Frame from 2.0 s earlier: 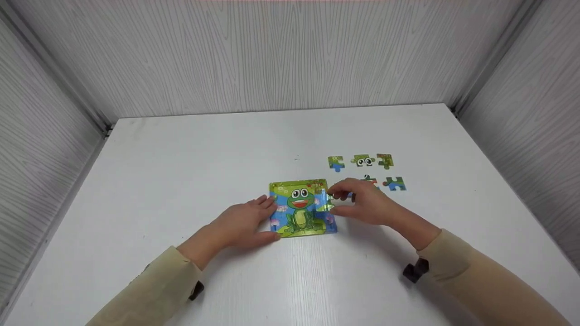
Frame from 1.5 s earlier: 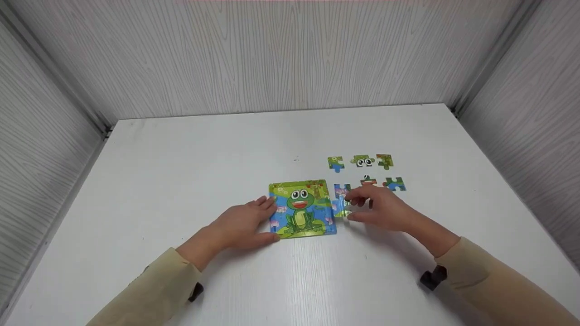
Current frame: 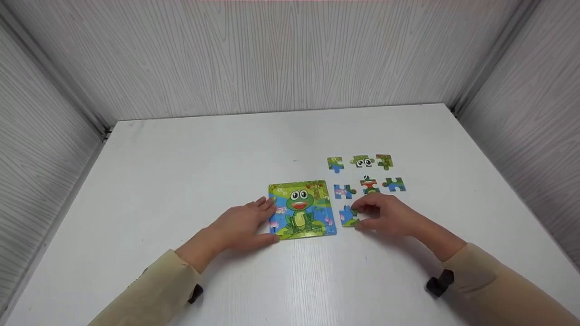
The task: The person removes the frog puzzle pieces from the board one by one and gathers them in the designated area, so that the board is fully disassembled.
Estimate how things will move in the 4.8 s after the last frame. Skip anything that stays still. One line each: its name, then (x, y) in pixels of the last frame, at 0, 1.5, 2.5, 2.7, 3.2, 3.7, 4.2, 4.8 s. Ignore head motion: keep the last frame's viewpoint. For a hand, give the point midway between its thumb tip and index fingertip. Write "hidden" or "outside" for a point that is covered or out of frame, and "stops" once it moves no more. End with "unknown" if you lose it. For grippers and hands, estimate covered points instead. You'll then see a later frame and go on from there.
right hand: (350, 214) (344, 205) (303, 216) stops

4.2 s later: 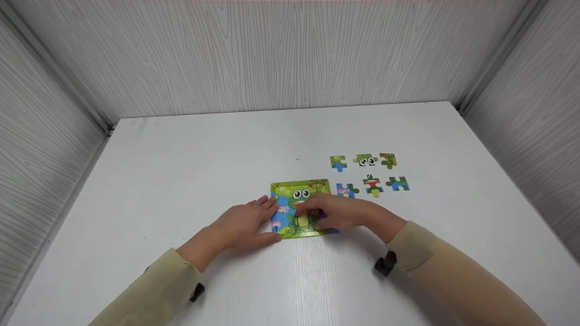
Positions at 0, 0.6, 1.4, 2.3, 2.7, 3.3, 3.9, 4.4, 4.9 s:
green puzzle piece with frog belly: (304, 223) (305, 221) (303, 221) (304, 219) (303, 218) (311, 211) (344, 207) (363, 209) (376, 211)
right hand: (302, 217) (301, 216) (299, 220) (299, 216) (298, 213) (311, 207) (342, 202) (363, 203) (377, 207)

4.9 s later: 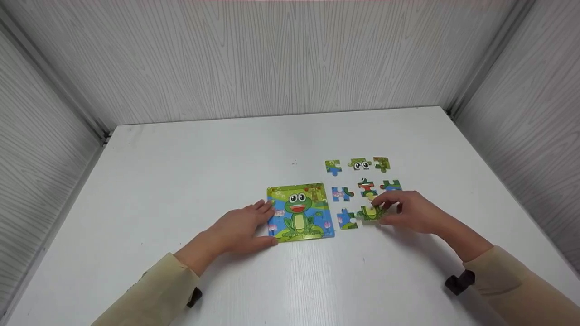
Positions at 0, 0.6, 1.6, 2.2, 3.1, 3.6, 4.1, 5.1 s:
right hand: (372, 210) (378, 211) (378, 211) (351, 202) (315, 216) stops

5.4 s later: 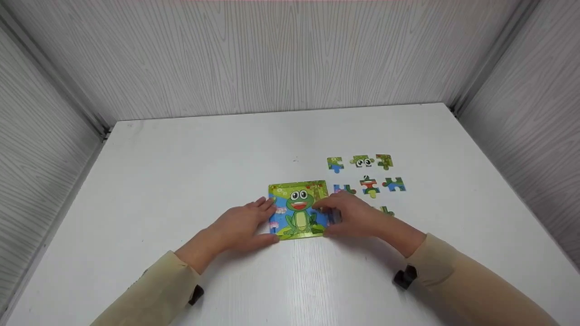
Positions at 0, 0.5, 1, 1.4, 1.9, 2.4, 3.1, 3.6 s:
blue and green puzzle corner piece with lily pad: (320, 220) (322, 220) (332, 216) (350, 211) (375, 206) (388, 205) (404, 207) (405, 209)
right hand: (315, 217) (316, 218) (329, 210) (346, 204) (371, 200) (385, 201) (401, 203) (402, 205)

